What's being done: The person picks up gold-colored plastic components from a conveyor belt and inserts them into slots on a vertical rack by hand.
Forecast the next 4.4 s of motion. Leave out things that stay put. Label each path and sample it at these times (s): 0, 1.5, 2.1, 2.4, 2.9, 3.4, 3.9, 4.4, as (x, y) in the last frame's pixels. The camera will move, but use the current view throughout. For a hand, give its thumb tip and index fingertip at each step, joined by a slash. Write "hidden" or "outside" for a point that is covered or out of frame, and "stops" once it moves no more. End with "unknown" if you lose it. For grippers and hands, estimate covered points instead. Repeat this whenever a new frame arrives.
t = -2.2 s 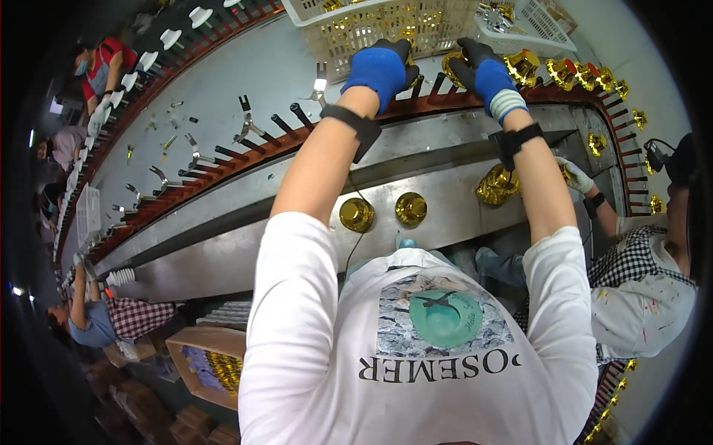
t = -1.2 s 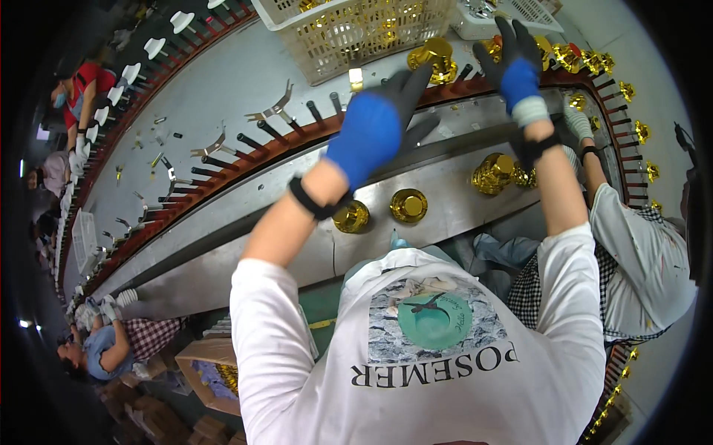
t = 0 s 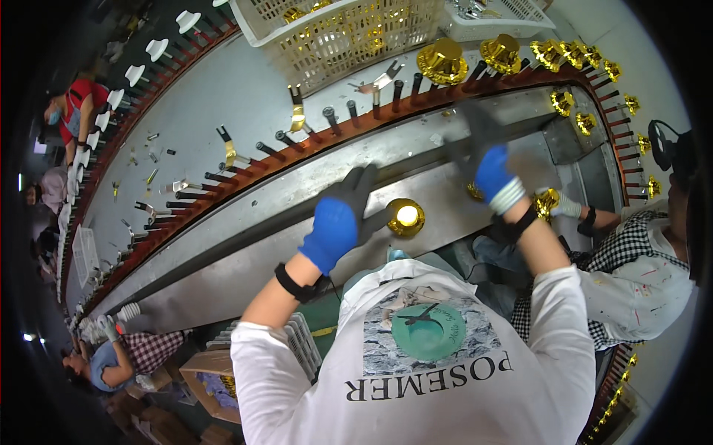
gold plastic cup: (547, 55) (547, 55) (261, 177) (285, 245) (300, 238) stops
gold plastic cup: (573, 53) (573, 53) (349, 105) (349, 227) (376, 216) stops
gold plastic cup: hidden (384, 67) (384, 67) (384, 67) (384, 67) (384, 67) (355, 81) (262, 123)
gold plastic cup: hidden (457, 50) (457, 50) (457, 50) (457, 50) (457, 50) (419, 51) (296, 102)
left hand: (389, 208)/(372, 161) (513, 111)/(510, 69) (297, 172)/(288, 145) (287, 241)/(278, 222) (315, 233)/(291, 200) (393, 110)/(375, 57) (365, 71)/(349, 58) (277, 110)/(265, 94)
right hand: (448, 136)/(458, 101) (523, 38)/(539, 19) (365, 108)/(361, 81) (348, 232)/(340, 203) (367, 202)/(369, 167) (433, 36)/(448, 10) (410, 54)/(413, 41) (328, 89)/(331, 68)

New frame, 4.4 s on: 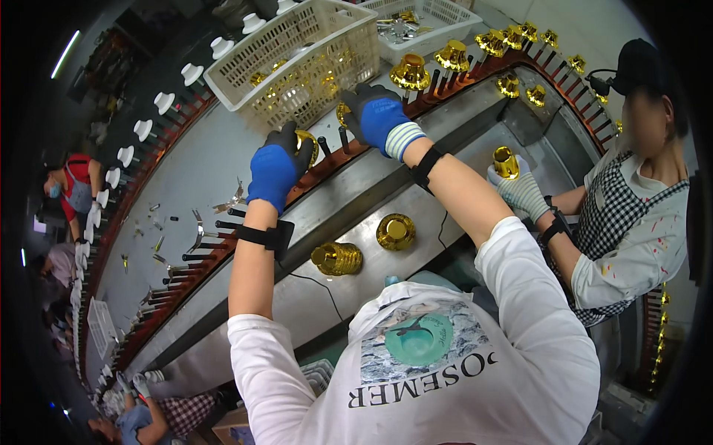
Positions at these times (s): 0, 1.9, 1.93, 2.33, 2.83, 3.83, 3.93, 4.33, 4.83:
gold plastic cup: hidden (348, 123) (340, 127) (416, 185) (287, 273) hidden hidden hidden hidden
gold plastic cup: hidden (401, 102) (400, 102) (437, 171) (312, 259) hidden hidden hidden hidden
gold plastic cup: hidden (248, 172) (248, 172) (248, 172) (248, 172) (248, 172) (248, 172) (286, 206) (376, 242)
gold plastic cup: hidden (483, 51) (483, 51) (483, 51) (483, 51) (483, 51) (483, 51) (311, 190) (412, 224)
left hand: (311, 137)/(295, 125) (322, 133)/(292, 125) (312, 138)/(283, 134) (417, 193)/(401, 180) (243, 227)/(219, 207) (315, 223)/(294, 200) (265, 177)/(232, 158) (310, 212)/(285, 193) (377, 226)/(353, 201)
right hand: (352, 112)/(350, 95) (376, 116)/(361, 100) (375, 117)/(360, 101) (435, 180)/(425, 162) (271, 221)/(253, 194) (358, 205)/(343, 175) (311, 164)/(297, 127) (332, 196)/(312, 172) (406, 220)/(397, 187)

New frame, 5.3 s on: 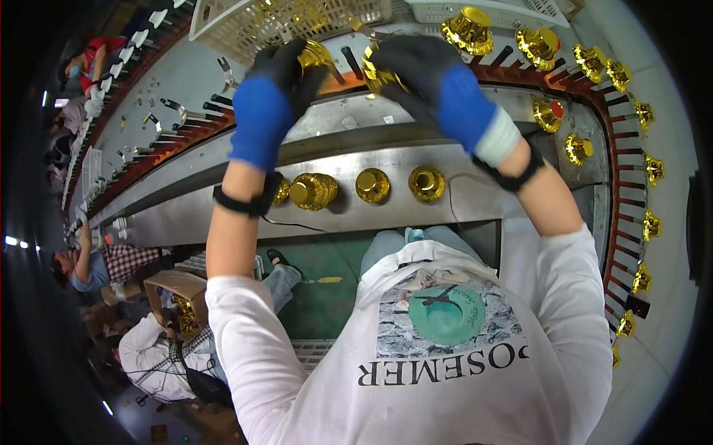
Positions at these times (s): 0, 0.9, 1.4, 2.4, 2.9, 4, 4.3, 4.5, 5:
gold plastic cup: (314, 62) (370, 189) hidden hidden hidden hidden hidden hidden hidden
gold plastic cup: (381, 69) (427, 184) hidden hidden hidden hidden hidden hidden hidden
gold plastic cup: (467, 31) (377, 37) (376, 183) hidden hidden hidden hidden hidden hidden
gold plastic cup: (537, 47) (434, 37) (414, 180) hidden hidden hidden hidden hidden hidden
gold plastic cup: (588, 62) (588, 62) (588, 62) (387, 172) (405, 176) hidden hidden hidden hidden
gold plastic cup: (617, 73) (617, 73) (617, 73) (443, 172) (459, 174) hidden hidden hidden hidden
gold plastic cup: (547, 113) (547, 113) (547, 113) (547, 113) (547, 113) (547, 113) (538, 103) (525, 130) hidden
left hand: (322, 73)/(308, 46) (385, 34)/(373, 7) (377, 184)/(367, 160) (391, 172)/(385, 144) (467, 97)/(461, 43) (356, 188)/(340, 147) (356, 173)/(335, 133) (353, 176)/(335, 139) (382, 73)/(362, 24)
right hand: (388, 86)/(376, 57) (422, 35)/(427, 10) (411, 185)/(403, 170) (432, 174)/(425, 147) (506, 57)/(518, 31) (429, 162)/(429, 128) (531, 99)/(533, 87) (518, 121)/(516, 103) outside

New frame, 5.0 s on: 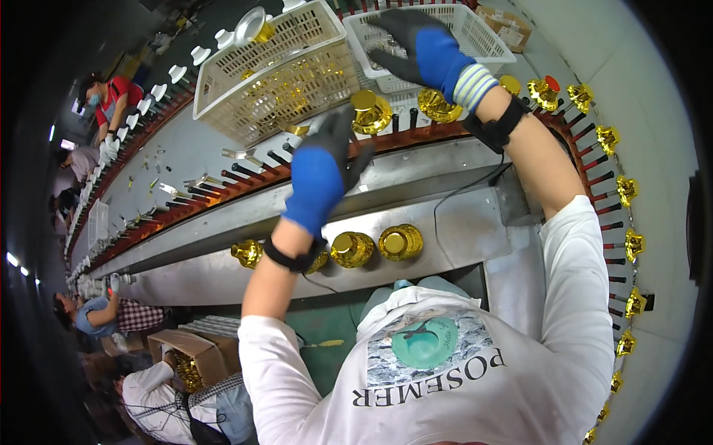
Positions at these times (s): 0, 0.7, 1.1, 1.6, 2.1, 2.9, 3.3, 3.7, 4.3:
gold plastic cup: (369, 112) (445, 202) (461, 191) (461, 191) hidden hidden hidden hidden hidden
gold plastic cup: (439, 105) (479, 208) (493, 199) (493, 199) hidden hidden hidden hidden hidden
gold plastic cup: (507, 87) (507, 87) (507, 87) (440, 107) (451, 201) hidden hidden hidden hidden
gold plastic cup: (544, 92) (544, 92) (544, 92) (491, 95) (476, 203) hidden hidden hidden hidden
gold plastic cup: hidden (554, 79) (554, 79) (554, 79) (554, 79) (464, 183) (461, 190) (458, 195) hidden
gold plastic cup: hidden (578, 88) (578, 88) (578, 88) (578, 88) (489, 193) (487, 208) (487, 208) hidden
gold plastic cup: hidden hidden hidden (582, 92) (582, 92) (582, 92) (582, 92) (476, 93) (459, 197)
gold plastic cup: hidden hidden hidden hidden (560, 79) (560, 79) (560, 79) (523, 88) (486, 200)
left hand: (367, 147)/(350, 110) (439, 207)/(443, 192) (452, 189)/(450, 161) (418, 126)/(409, 103) (451, 206)/(446, 183) (456, 193)/(451, 176) (469, 200)/(465, 173) (477, 95)/(466, 77) (451, 208)/(449, 187)
right hand: (376, 55)/(376, 16) (473, 210)/(474, 191) (473, 182)/(478, 163) (462, 107)/(455, 91) (467, 208)/(468, 190) (482, 192)/(482, 170) (486, 191)/(494, 165) (502, 85)/(508, 68) (473, 216)/(476, 198)

